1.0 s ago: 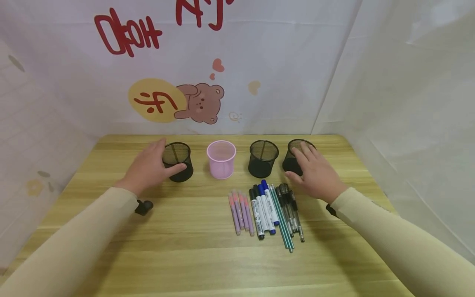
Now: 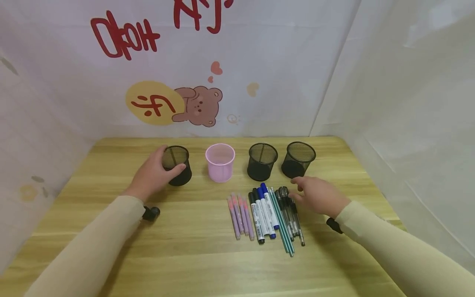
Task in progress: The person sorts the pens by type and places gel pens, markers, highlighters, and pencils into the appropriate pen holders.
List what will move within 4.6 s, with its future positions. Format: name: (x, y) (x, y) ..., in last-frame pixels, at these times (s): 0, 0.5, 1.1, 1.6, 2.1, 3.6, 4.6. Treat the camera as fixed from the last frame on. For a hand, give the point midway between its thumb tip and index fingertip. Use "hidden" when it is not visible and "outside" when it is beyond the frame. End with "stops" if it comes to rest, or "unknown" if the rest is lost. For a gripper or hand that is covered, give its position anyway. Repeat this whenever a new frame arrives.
black gel pen with clear barrel: (298, 223) (298, 223) (301, 222) (305, 220) (307, 220) (294, 186) (259, 168)
right hand: (292, 190) (292, 200) (294, 201) (297, 201) (298, 201) (295, 168) (267, 153)

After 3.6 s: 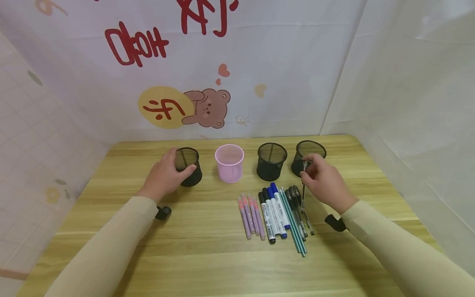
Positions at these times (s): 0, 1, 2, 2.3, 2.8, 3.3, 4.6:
black gel pen with clear barrel: (304, 186) (268, 168) (230, 147) (219, 145) (207, 151) (202, 155) (191, 164)
right hand: (305, 167) (276, 152) (243, 136) (231, 136) (219, 140) (215, 144) (209, 153)

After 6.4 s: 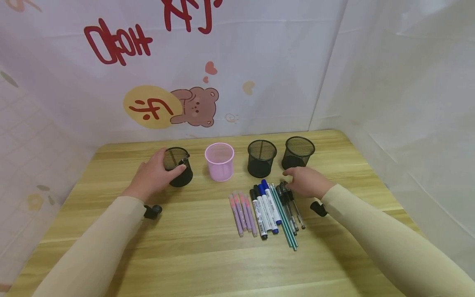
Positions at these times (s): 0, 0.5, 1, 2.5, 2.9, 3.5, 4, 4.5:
black gel pen with clear barrel: (296, 209) (294, 209) (295, 208) (298, 201) (298, 198) (295, 191) (292, 183) (281, 176)
right hand: (286, 181) (289, 187) (291, 188) (290, 182) (289, 179) (290, 172) (290, 164) (286, 157)

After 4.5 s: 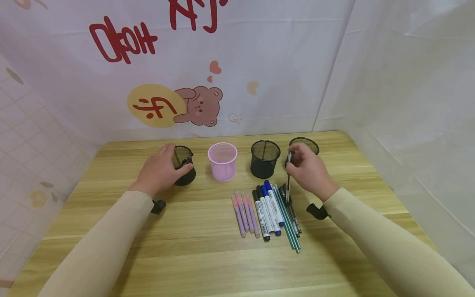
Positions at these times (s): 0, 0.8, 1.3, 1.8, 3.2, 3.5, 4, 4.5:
black gel pen with clear barrel: (288, 178) (273, 167) (260, 163) (240, 154) (198, 154) (195, 155) (188, 159) (185, 161)
right hand: (290, 158) (281, 151) (271, 147) (255, 142) (212, 145) (209, 147) (203, 150) (202, 152)

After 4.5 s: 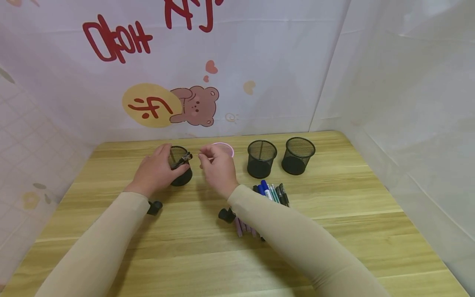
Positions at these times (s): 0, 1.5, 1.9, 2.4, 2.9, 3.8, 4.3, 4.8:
right hand: (198, 153) (269, 172) (282, 183) (282, 190) (284, 190) stops

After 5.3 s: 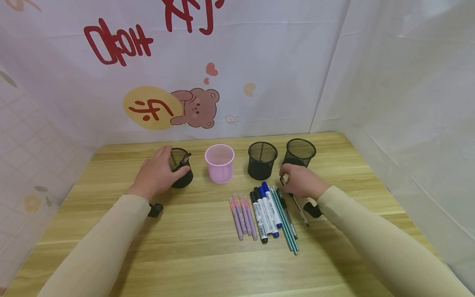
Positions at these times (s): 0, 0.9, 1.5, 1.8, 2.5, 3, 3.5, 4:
black gel pen with clear barrel: (295, 202) (271, 178) (249, 163) (242, 158) (231, 150) (223, 149) (211, 150) (203, 151)
right hand: (284, 183) (273, 159) (261, 146) (255, 143) (247, 139) (239, 139) (228, 140) (219, 141)

